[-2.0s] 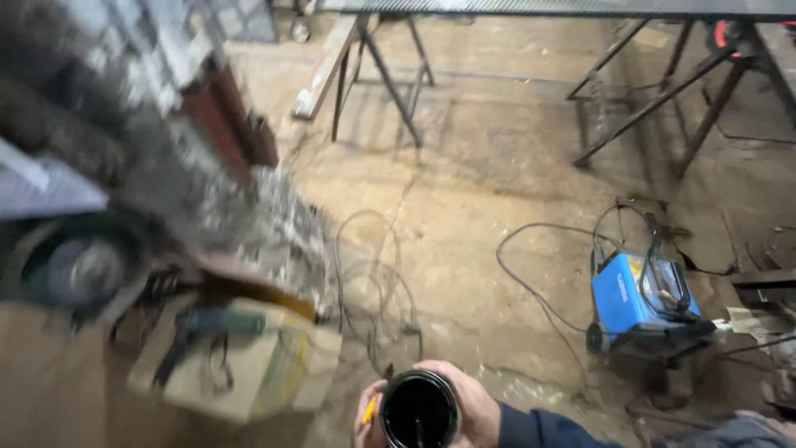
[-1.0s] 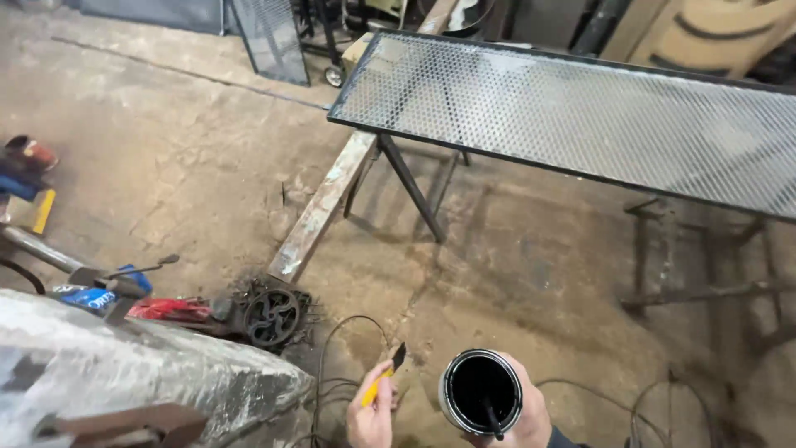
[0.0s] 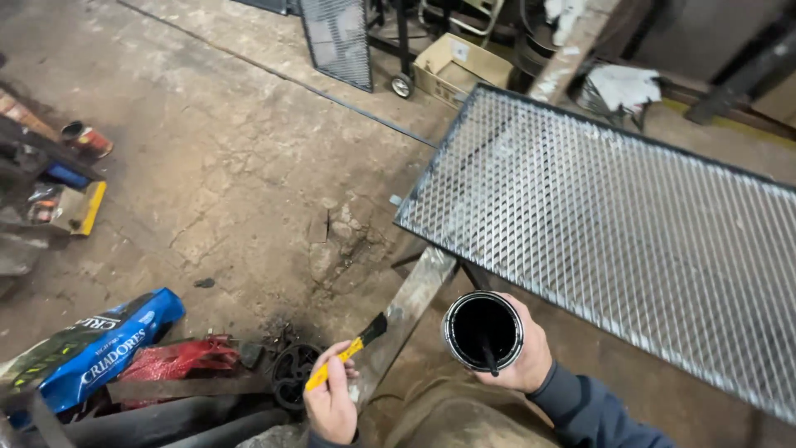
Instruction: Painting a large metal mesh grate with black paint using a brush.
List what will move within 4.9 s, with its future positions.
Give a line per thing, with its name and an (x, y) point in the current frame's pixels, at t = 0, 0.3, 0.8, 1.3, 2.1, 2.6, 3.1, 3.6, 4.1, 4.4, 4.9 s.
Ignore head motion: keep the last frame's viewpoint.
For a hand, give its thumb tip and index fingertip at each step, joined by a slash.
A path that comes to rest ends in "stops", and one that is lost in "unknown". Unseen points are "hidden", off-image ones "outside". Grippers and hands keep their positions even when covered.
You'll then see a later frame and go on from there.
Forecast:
open can of black paint: (483, 331) (469, 289) (454, 264) (460, 260) (462, 259) (475, 245) (503, 257) (525, 253) (521, 252) (509, 250) (509, 245)
yellow-handled paintbrush: (350, 350) (348, 313) (421, 249) (441, 236) (439, 233) (385, 268) (400, 227) (408, 229) (406, 217) (437, 206) (499, 216)
left hand: (336, 361)/(347, 347) (332, 324)/(337, 311) (419, 257)/(413, 238) (445, 238)/(439, 223) (445, 239)/(440, 223) (355, 276)/(367, 270) (396, 231)/(395, 220) (414, 226)/(411, 218) (408, 221)/(406, 216) (432, 203)/(428, 198) (506, 218)/(502, 208)
right hand: (471, 367)/(495, 294) (465, 318)/(471, 245) (457, 296)/(463, 226) (459, 296)/(465, 222) (459, 293)/(472, 221) (466, 282)/(486, 214) (490, 293)/(521, 225) (507, 285)/(537, 222) (508, 286)/(527, 223) (502, 280)/(522, 219) (499, 278)/(524, 212)

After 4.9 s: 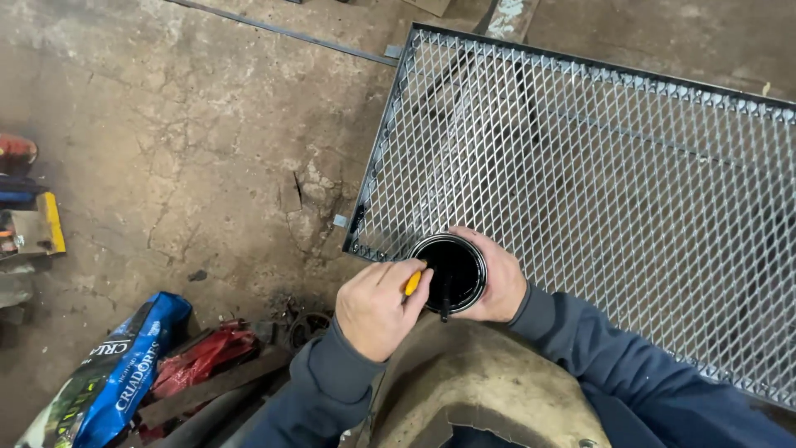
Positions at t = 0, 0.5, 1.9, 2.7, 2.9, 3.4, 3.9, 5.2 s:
open can of black paint: (448, 273) (449, 269) (463, 270) (461, 274) (465, 270) stops
yellow-handled paintbrush: (417, 277) (421, 273) (343, 213) (333, 226) (329, 218) (341, 219) (343, 223) (352, 204)
left hand: (427, 276)/(419, 267) (430, 270)/(422, 261) (346, 209)/(342, 205) (338, 220)/(331, 229) (336, 212)/(326, 210) (349, 214)/(335, 216) (350, 219)/(337, 220) (358, 212)/(347, 211)
right hand: (443, 312)/(457, 229) (444, 310)/(461, 227) (460, 310)/(468, 229) stops

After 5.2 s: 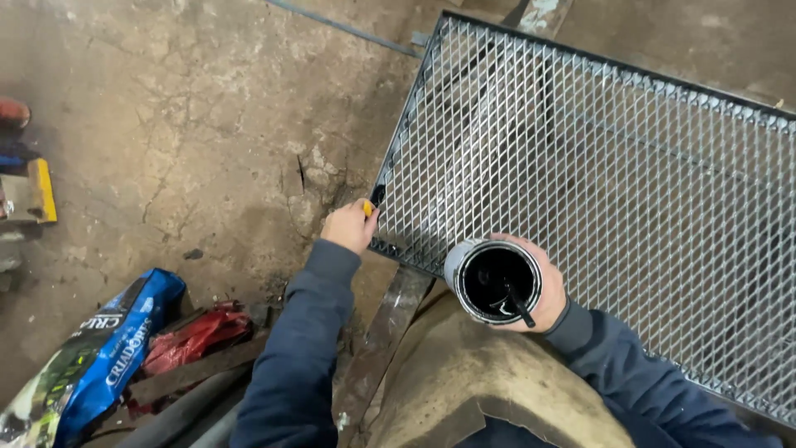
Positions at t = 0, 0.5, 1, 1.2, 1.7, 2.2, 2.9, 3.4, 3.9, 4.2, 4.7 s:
yellow-handled paintbrush: (372, 204) (375, 210) (361, 188) (358, 180) (359, 164) (367, 169) (366, 166) (363, 181) (367, 188) (352, 227) (345, 233)
left hand: (377, 212)/(366, 210) (378, 218)/(372, 212) (367, 184)/(362, 183) (364, 179)/(358, 178) (367, 169)/(357, 169) (374, 176)/(361, 176) (374, 165)/(363, 171) (365, 185)/(352, 189) (370, 193)/(369, 185) (356, 235)/(349, 233) (354, 235)/(353, 232)
right hand: (485, 326)/(501, 245) (486, 325)/(503, 245) (485, 326)/(504, 253) stops

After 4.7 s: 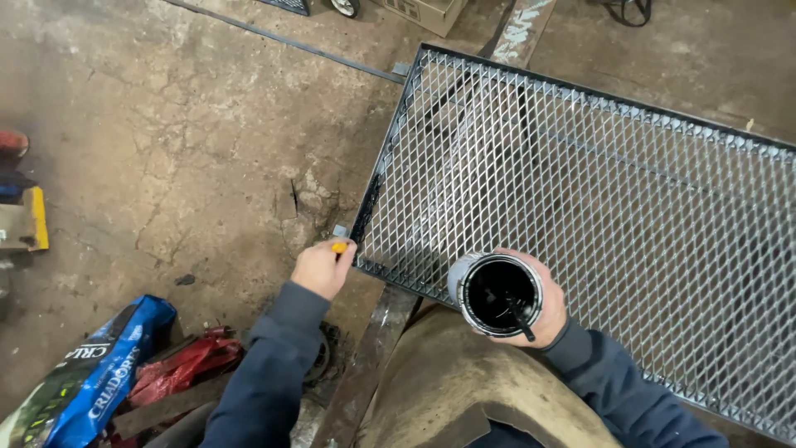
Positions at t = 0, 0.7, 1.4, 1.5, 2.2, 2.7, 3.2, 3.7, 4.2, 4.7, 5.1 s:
open can of black paint: (498, 294) (481, 283) (483, 281) (483, 280) (502, 238) (561, 218) (562, 221) (561, 217) (559, 221) stops
yellow-handled paintbrush: (343, 246) (463, 288) (463, 273) (462, 273) (357, 244) (377, 204) (385, 176) (390, 155) (390, 149) (396, 148) (378, 167)
left hand: (353, 247)/(351, 245) (471, 296)/(466, 277) (472, 278)/(465, 262) (471, 279)/(465, 263) (323, 247)/(344, 254) (381, 198)/(378, 194) (392, 170)/(386, 167) (397, 152)/(393, 151) (399, 142)/(394, 141) (406, 142)/(400, 143) (386, 165)/(372, 175)
right hand: (481, 332)/(499, 260) (470, 319)/(495, 241) (468, 313)/(500, 240) (467, 313)/(497, 240) (481, 278)/(519, 206) (531, 244)/(597, 198) (532, 244)/(594, 198) stops

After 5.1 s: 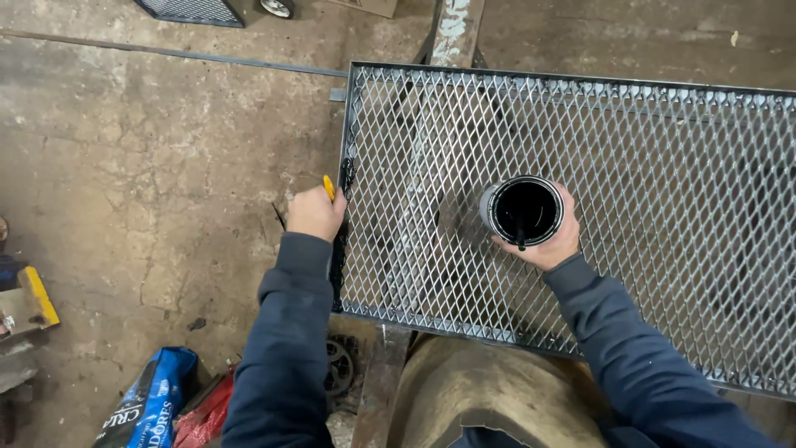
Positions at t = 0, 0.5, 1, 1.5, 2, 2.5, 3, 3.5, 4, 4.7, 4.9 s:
yellow-handled paintbrush: (331, 190) (330, 192) (329, 231) (331, 216) (331, 221) (318, 227) (352, 222) (356, 240) (366, 227) (504, 217) (503, 214)
left hand: (339, 187)/(327, 199) (340, 181)/(336, 183) (340, 223)/(331, 228) (338, 207)/(332, 209) (340, 222)/(327, 232) (325, 220)/(321, 223) (355, 246)/(355, 224) (361, 245)/(358, 232) (374, 232)/(367, 219) (505, 226)/(506, 208) (504, 223)/(502, 206)

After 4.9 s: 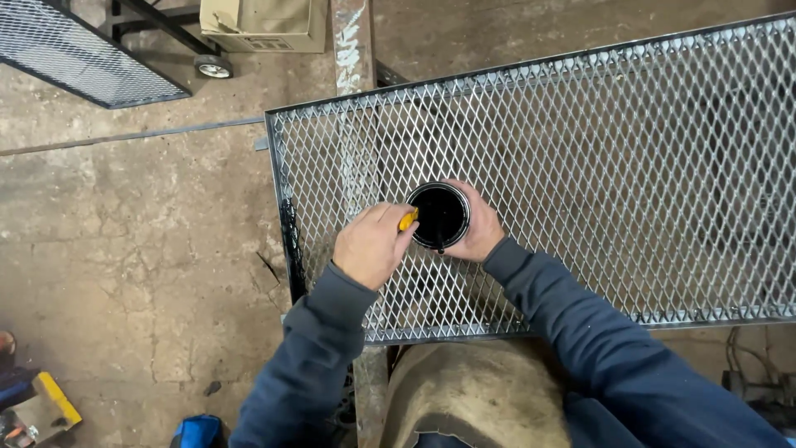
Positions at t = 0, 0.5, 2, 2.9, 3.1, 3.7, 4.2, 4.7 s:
open can of black paint: (438, 215) (439, 214) (451, 213) (450, 218) (452, 221) (454, 226) stops
yellow-handled paintbrush: (412, 218) (412, 217) (263, 214) (268, 191) (268, 188) (265, 179) (270, 165) (258, 176)
left hand: (415, 226)/(409, 211) (417, 222)/(412, 208) (263, 213)/(259, 206) (271, 188)/(270, 185) (271, 184)/(270, 180) (268, 175)/(266, 172) (273, 164)/(267, 163) (268, 162)/(258, 176)
right hand: (430, 248)/(450, 180) (432, 242)/(451, 179) (439, 246)/(466, 179) (437, 250)/(460, 181) (438, 254)/(462, 185) stops

